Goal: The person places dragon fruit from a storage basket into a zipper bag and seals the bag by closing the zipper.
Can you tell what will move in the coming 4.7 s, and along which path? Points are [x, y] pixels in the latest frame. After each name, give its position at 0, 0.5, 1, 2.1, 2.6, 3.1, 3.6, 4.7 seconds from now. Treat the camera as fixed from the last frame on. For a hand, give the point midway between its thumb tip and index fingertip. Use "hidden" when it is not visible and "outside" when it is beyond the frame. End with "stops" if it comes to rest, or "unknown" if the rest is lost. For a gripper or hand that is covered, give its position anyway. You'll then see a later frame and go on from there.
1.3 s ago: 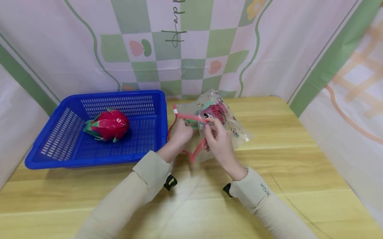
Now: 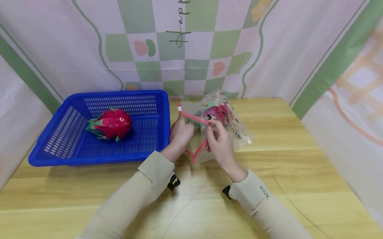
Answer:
left hand: [198, 119] [197, 119] [199, 119] [174, 113] [139, 108] [127, 116] [124, 124] [121, 122]

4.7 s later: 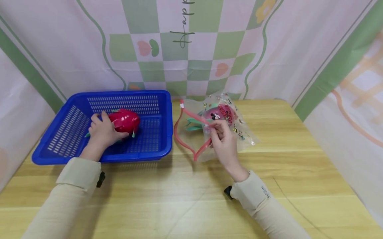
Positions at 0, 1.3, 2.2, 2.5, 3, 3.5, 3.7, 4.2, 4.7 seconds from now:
red dragon fruit: [121, 123] [125, 123] [127, 124] stops
left hand: [123, 122] [128, 125] [129, 127] [129, 128] [131, 128] [131, 128] [131, 125] stops

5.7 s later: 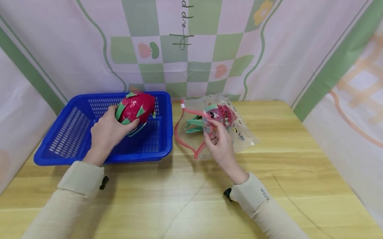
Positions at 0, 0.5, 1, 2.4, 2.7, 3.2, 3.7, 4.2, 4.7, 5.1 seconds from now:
clear printed zipper bag: [215, 127] [215, 128] [215, 128] [221, 122] stops
red dragon fruit: [135, 111] [149, 112] [157, 112] [191, 124] [193, 127] [198, 131] [200, 136] [200, 138] stops
left hand: [136, 114] [148, 116] [155, 118] [192, 129] [197, 132] [203, 133] [208, 140] [209, 143] [206, 144] [212, 145]
right hand: [214, 127] [214, 126] [214, 125] [222, 122] [225, 122] [226, 125] [217, 130] [221, 129] stops

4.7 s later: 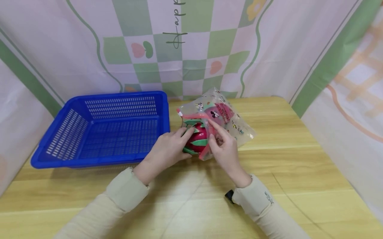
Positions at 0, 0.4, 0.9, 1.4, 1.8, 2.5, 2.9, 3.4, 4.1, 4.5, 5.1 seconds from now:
red dragon fruit: [197, 138] [198, 139] [200, 139] [202, 139] [203, 137] [215, 131] [218, 131] [219, 130] [219, 129] [223, 127] [224, 124]
left hand: [201, 142] [208, 143] [203, 137] [205, 145] [205, 144] [208, 140] [210, 136] [209, 131] [208, 134] [210, 131] [212, 130]
right hand: [217, 128] [218, 129] [217, 129] [218, 130] [219, 129] [213, 128] [210, 124] [203, 118] [204, 118] [207, 114] [205, 110]

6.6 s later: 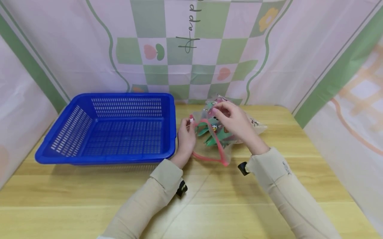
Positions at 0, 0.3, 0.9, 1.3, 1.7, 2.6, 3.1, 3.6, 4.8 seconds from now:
left hand: [202, 120] [206, 120] [210, 121] [210, 119] [210, 123] [205, 120] [211, 121] [214, 123] [215, 127]
right hand: [220, 109] [208, 109] [208, 119] [209, 115] [212, 108] [210, 115] [217, 108] [227, 100] [219, 114]

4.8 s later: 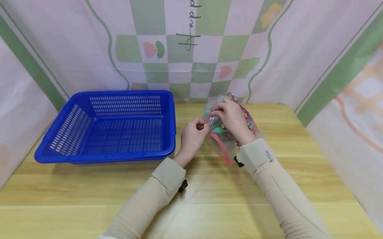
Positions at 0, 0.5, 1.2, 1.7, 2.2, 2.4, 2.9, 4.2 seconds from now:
clear printed zipper bag: [230, 127] [229, 128] [227, 127] [227, 127] [226, 125] [225, 124] [223, 122] [223, 119]
left hand: [216, 126] [213, 129] [211, 131] [211, 132] [210, 133] [210, 133] [207, 138] [211, 144]
right hand: [220, 113] [218, 109] [211, 108] [215, 113] [213, 109] [215, 107] [216, 103] [210, 114]

